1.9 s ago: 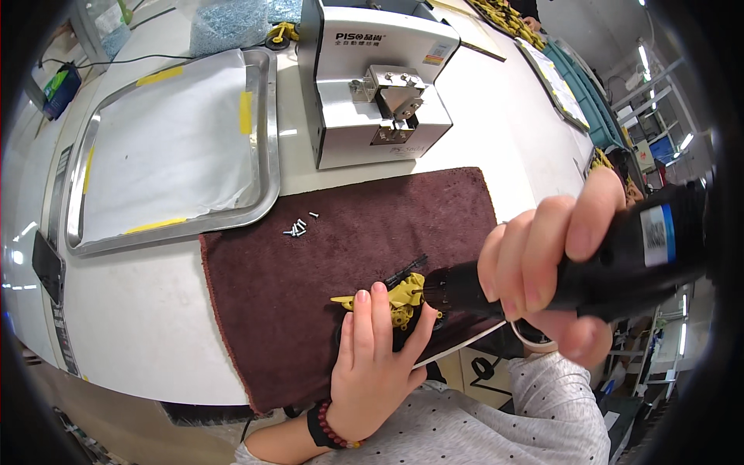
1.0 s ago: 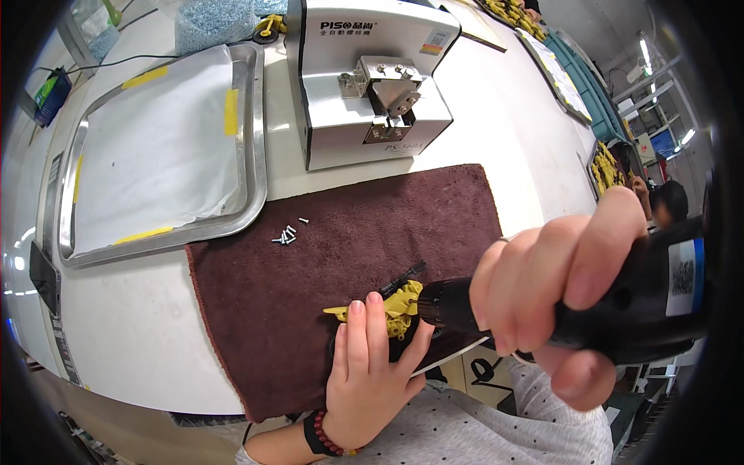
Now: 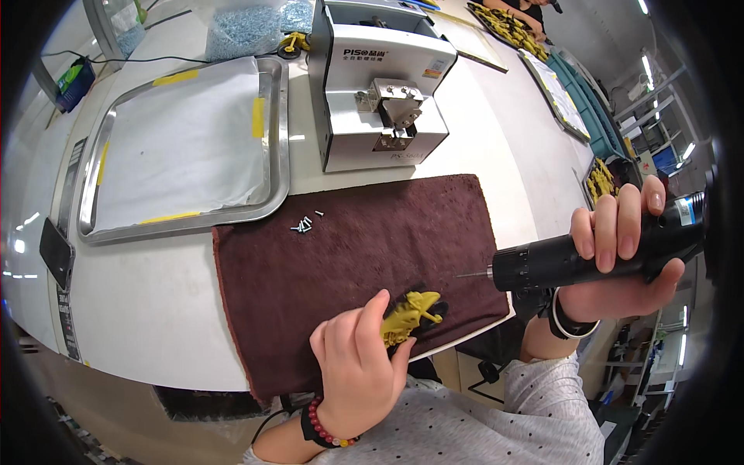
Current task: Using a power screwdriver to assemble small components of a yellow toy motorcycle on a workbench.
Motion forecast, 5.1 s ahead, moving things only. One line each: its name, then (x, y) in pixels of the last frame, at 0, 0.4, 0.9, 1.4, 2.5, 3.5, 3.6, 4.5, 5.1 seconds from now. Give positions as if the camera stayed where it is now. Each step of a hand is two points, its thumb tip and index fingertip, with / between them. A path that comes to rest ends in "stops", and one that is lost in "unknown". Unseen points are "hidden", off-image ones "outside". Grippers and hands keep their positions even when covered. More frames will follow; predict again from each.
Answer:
black electric screwdriver: (593, 253) (597, 261) (590, 262) (593, 219) (499, 58) (519, 267) (520, 272) (485, 335) (476, 336)
yellow toy motorcycle: (398, 323) (412, 358) (405, 370) (384, 308) (381, 303) (382, 302) (385, 302) (390, 301) (393, 301)
left hand: (404, 344)/(388, 300) (398, 364)/(397, 345) (406, 379)/(411, 370) (407, 339)/(390, 282) (426, 351)/(414, 304) (427, 347)/(416, 309) (429, 347)/(419, 308) (431, 345)/(422, 296) (433, 345)/(418, 295)
right hand: (676, 277)/(655, 199) (675, 281)/(661, 223) (670, 281)/(655, 222) (685, 226)/(663, 176) outside (603, 309)/(576, 210) (608, 321)/(583, 211) (500, 446)/(541, 333) (478, 400)/(526, 324)

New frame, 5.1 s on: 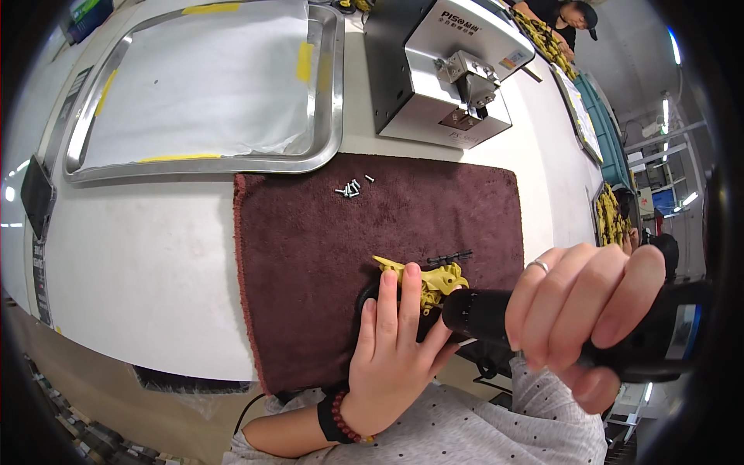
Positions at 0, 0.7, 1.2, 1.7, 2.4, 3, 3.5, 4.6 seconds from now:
black electric screwdriver: (572, 325) (632, 108) (611, 88) (599, 63) hidden hidden (555, 291) (527, 318)
yellow toy motorcycle: (424, 288) (415, 289) (410, 285) (410, 285) (410, 277) (410, 275) stops
left hand: (457, 338)/(456, 284) (448, 331)/(457, 282) (446, 331)/(452, 284) (443, 335)/(453, 283) (448, 328)/(444, 282) (449, 333)/(446, 288) (449, 333)/(447, 286) (433, 321)/(441, 281)

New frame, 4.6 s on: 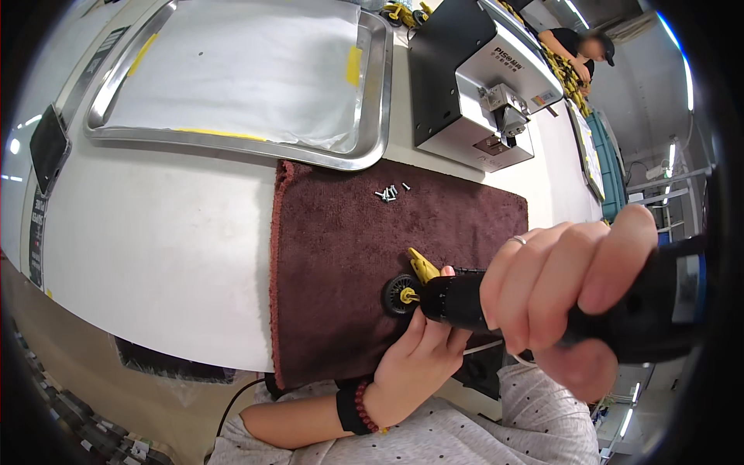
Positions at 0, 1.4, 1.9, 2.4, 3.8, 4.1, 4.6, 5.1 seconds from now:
black electric screwdriver: (564, 302) (627, 134) (634, 119) (635, 203) (628, 180) (626, 174) (611, 93) (603, 96)
left hand: (441, 328)/(453, 290) (451, 342)/(464, 294) stops
right hand: (563, 371)/(612, 270) (665, 114)/(652, 99) (652, 95)/(639, 74) (701, 205)/(685, 167) (668, 196)/(668, 155) (665, 182)/(667, 146) (644, 65)/(626, 52) (640, 58)/(616, 41)

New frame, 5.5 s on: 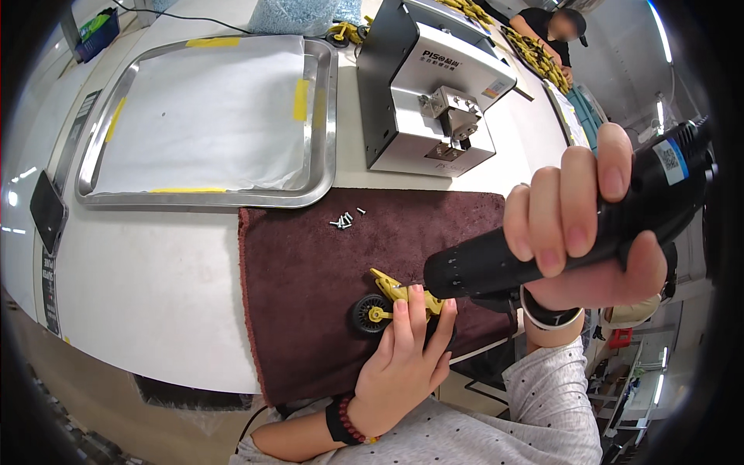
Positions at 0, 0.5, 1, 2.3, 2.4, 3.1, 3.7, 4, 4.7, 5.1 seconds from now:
black electric screwdriver: (570, 230) (548, 210) (535, 218) (581, 213) (587, 217) (448, 208) (456, 237) stops
yellow toy motorcycle: (409, 301) (409, 300) (409, 303) (404, 301) (406, 302) (406, 303) (406, 303) (406, 303) (397, 307) (208, 442)
right hand: (653, 247)/(613, 177) (601, 220)/(557, 156) (571, 266)/(547, 166) (648, 239)/(601, 161) (641, 232)/(597, 161) (428, 241)/(450, 197) (488, 386)/(498, 360) (427, 418)/(415, 403) (388, 404)/(395, 367) (410, 400)/(396, 369)

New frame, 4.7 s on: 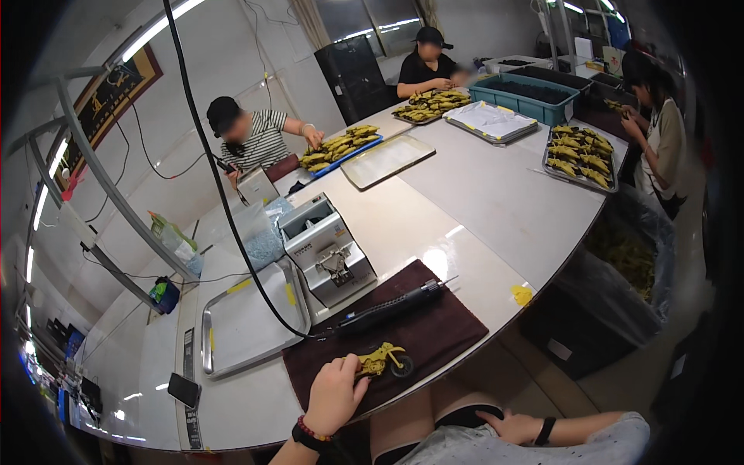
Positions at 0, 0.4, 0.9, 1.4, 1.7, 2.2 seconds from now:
yellow toy motorcycle: (374, 363) outside outside hidden hidden hidden
left hand: (365, 381)/(355, 368) outside outside outside outside outside
right hand: (483, 442)/(479, 411) (462, 425)/(450, 409) (436, 433)/(416, 428) (390, 404)/(365, 388) (392, 414)/(366, 400) (391, 401)/(371, 392)

